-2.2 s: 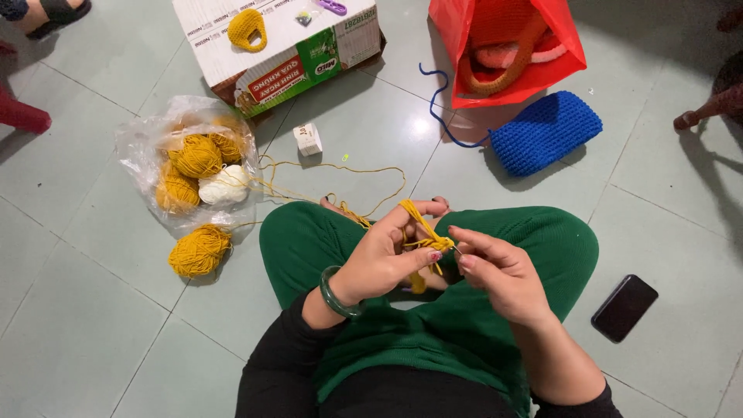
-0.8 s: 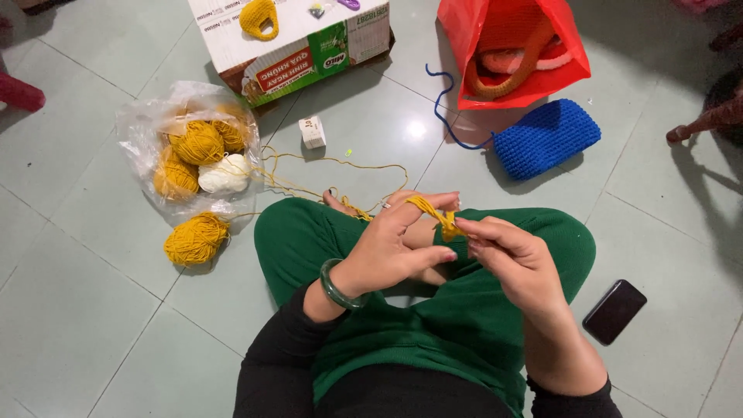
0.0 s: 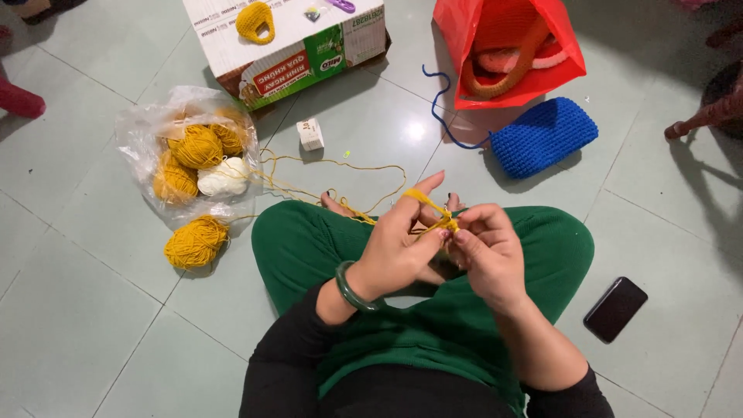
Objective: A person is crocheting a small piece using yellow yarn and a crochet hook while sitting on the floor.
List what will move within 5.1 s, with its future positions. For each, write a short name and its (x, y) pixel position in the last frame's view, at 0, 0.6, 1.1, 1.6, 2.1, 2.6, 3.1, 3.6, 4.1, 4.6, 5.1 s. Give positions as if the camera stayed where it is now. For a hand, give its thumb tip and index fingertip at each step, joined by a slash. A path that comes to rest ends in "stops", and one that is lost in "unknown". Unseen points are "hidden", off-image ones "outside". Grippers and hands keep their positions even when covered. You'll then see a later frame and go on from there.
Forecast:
yellow crochet piece: (448, 229) (423, 258) (412, 256) (410, 254) (431, 244) (429, 247) (430, 246) (430, 245) (430, 244) (425, 237) (438, 251)
metal crochet hook: (456, 214) (454, 241) (454, 244) (457, 256) (461, 250) (452, 238) (451, 243) (451, 247) (441, 248) (436, 247) (440, 217)
left hand: (441, 234)/(441, 202) (434, 252)/(446, 187) (421, 254)/(446, 200) (418, 256)/(448, 215) (435, 256)/(460, 210) (438, 258)/(457, 215) (437, 259)/(438, 244) (439, 257)/(441, 244) (436, 256)/(443, 222) (431, 249)/(435, 209) (420, 221)/(429, 217)
right hand: (462, 230)/(467, 214) (458, 243)/(457, 239) (462, 246)/(457, 246) (468, 258)/(464, 258) (472, 254)/(459, 234) (469, 245)/(456, 231) (465, 251)/(451, 236) (463, 254)/(452, 239) (449, 245)/(440, 229) (440, 238)/(431, 219) (434, 230)/(435, 233)

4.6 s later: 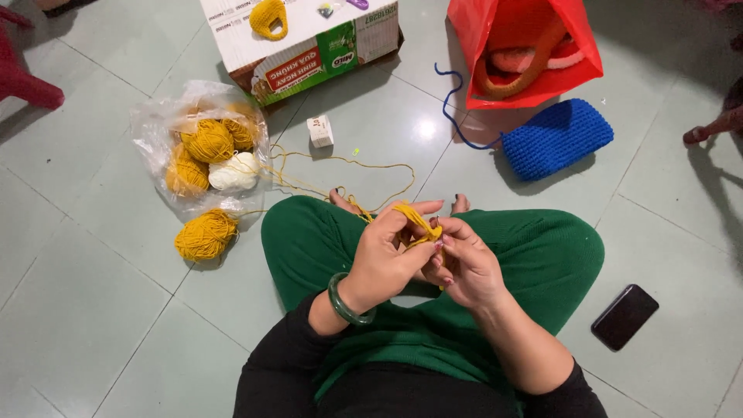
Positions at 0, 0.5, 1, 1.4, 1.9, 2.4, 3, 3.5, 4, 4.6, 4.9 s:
yellow crochet piece: (431, 236) (444, 251) (449, 237) (434, 230) (433, 199) (431, 207) (406, 212) (397, 211) (395, 223) (411, 221) (401, 228)
metal crochet hook: (441, 246) (446, 217) (449, 215) (447, 204) (446, 210) (446, 203) (433, 203) (429, 209) (435, 216) (429, 216) (424, 223)
left hand: (437, 248)/(442, 208) (426, 219)/(436, 216) (422, 214)/(445, 169) (412, 200)/(423, 185) (436, 209)/(426, 162) (427, 207)/(431, 180) (418, 214)/(397, 171) (414, 214)/(389, 157) (416, 226)/(405, 166) (411, 227)/(399, 161) (408, 234)/(403, 168)
right hand: (446, 237)/(438, 218) (440, 229)/(441, 232) (444, 232)/(445, 233) (440, 220)/(442, 223) (441, 211)/(431, 206) (452, 215)/(454, 197) (438, 214)/(446, 182) (435, 219)/(437, 201) (441, 222)/(436, 212) (437, 218)/(429, 202) (435, 229)/(422, 220)

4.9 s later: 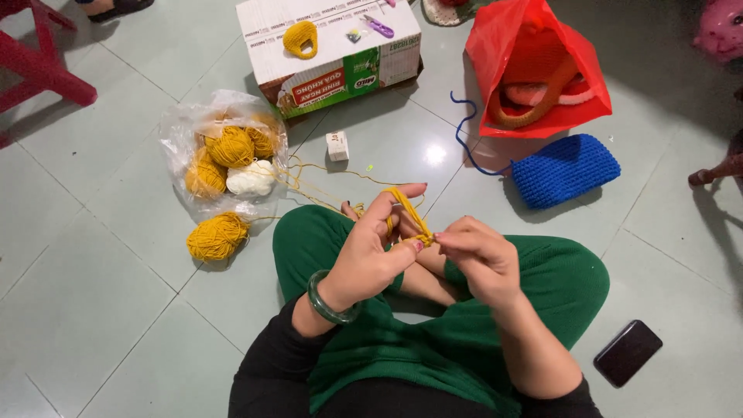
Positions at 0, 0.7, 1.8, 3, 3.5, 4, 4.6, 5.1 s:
yellow crochet piece: (416, 240) (420, 263) (458, 257) (460, 287) (440, 250) (432, 258) (414, 261) (420, 268)
metal crochet hook: (438, 238) (466, 251) hidden (450, 244) (445, 246) (448, 251) (447, 261) (455, 269)
left hand: (422, 247)/(422, 183) (444, 249)/(436, 237) (458, 248)/(449, 221) (425, 254)/(436, 195) (432, 255)/(423, 186) (432, 257)/(420, 198) (427, 262)/(429, 212) (433, 276)/(435, 216)
right hand: (448, 244)/(436, 234) (476, 255)/(445, 249) (465, 243)/(457, 219) (459, 256)/(449, 241) (451, 251)/(442, 231) (453, 254)/(451, 232) (453, 272)/(446, 262) (467, 279)/(453, 265)

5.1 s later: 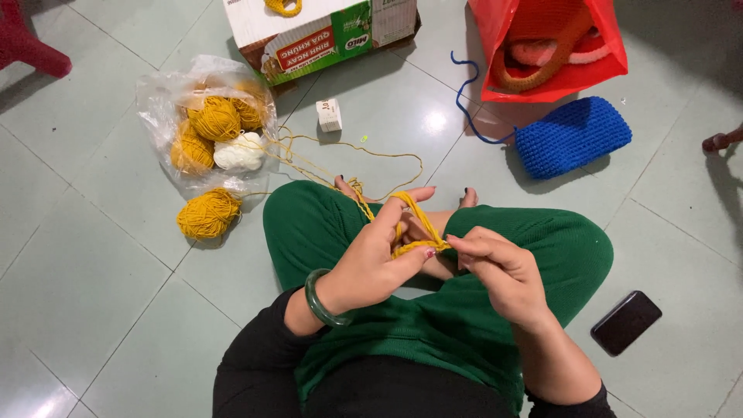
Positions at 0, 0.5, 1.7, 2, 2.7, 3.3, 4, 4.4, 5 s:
yellow crochet piece: (413, 245) (415, 241) (424, 235) (427, 231) (424, 228) (410, 236) (399, 238) (398, 235) (425, 236)
metal crochet hook: (450, 245) (451, 241) hidden hidden hidden (441, 226) (436, 237) (440, 242) (465, 231)
left hand: (427, 254)/(429, 190) (423, 245)/(425, 184) (442, 238)/(449, 220) (431, 244)/(442, 226) (439, 231)/(453, 203) (429, 241)/(419, 170) (417, 244)/(429, 177) (413, 240)/(435, 184) (439, 237)/(448, 194)
right hand: (463, 256)/(449, 242) (460, 253)/(450, 232) (466, 249)/(443, 230) (462, 246)/(443, 233) (448, 236)/(438, 228) (444, 235)/(440, 228) (463, 240)/(435, 229) (466, 247)/(436, 237) (475, 236)/(461, 219)

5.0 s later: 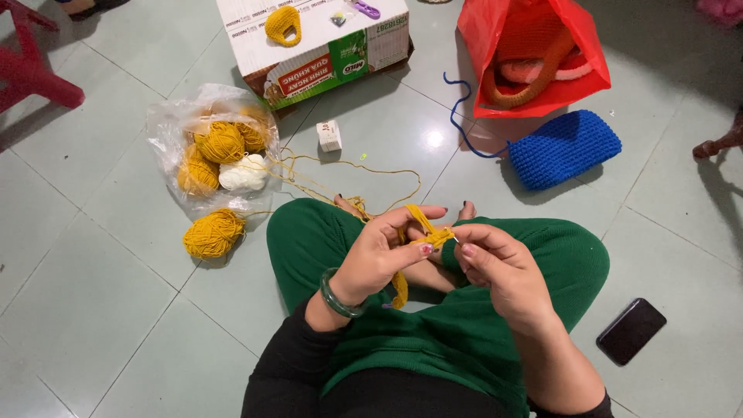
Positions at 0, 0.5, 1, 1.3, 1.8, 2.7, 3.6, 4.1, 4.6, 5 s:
yellow crochet piece: (418, 247) (433, 241) (424, 251) (444, 237) (415, 280) (412, 252) (435, 241) (430, 248) (434, 238) (435, 235)
left hand: (432, 248)/(439, 207) (443, 257)/(452, 208) (439, 254)/(458, 216) (444, 254)/(463, 233) (441, 256)/(466, 210) (426, 254)/(454, 220) (446, 247)/(446, 208) (444, 251)/(444, 209) (443, 244)/(440, 203) (447, 241)/(440, 201)
right hand: (467, 247)/(453, 231) (467, 253)/(448, 226) (465, 256)/(446, 238) (466, 238)/(463, 234) (459, 255)/(465, 249) (465, 253)/(465, 247) (460, 255)/(455, 242) (463, 248)/(458, 240) (460, 247)/(457, 226) (456, 237)/(456, 226)

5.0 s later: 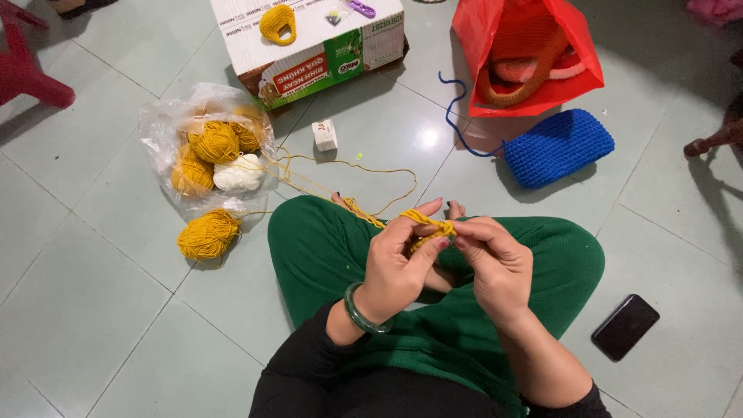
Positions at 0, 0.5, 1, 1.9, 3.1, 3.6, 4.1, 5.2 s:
yellow crochet piece: (432, 235) (426, 231) (423, 237) (423, 248) (415, 258) (414, 257) (419, 261) (416, 266)
metal crochet hook: (455, 232) (449, 226) (451, 228) (457, 245) (459, 259) (457, 258) (464, 265) (459, 262)
left hand: (444, 241)/(438, 201) (442, 237)/(432, 194) (438, 242)/(434, 195) (438, 255)/(430, 194) (429, 266)/(436, 207) (429, 266)/(436, 207) (434, 271)/(447, 215) (425, 262)/(448, 216)
right hand: (453, 237)/(453, 225) (453, 231)/(448, 219) (466, 235)/(453, 223) (461, 250)/(457, 241) (472, 260)/(467, 257) (469, 261)/(464, 255) (477, 262)/(465, 253) (477, 259)/(466, 257)

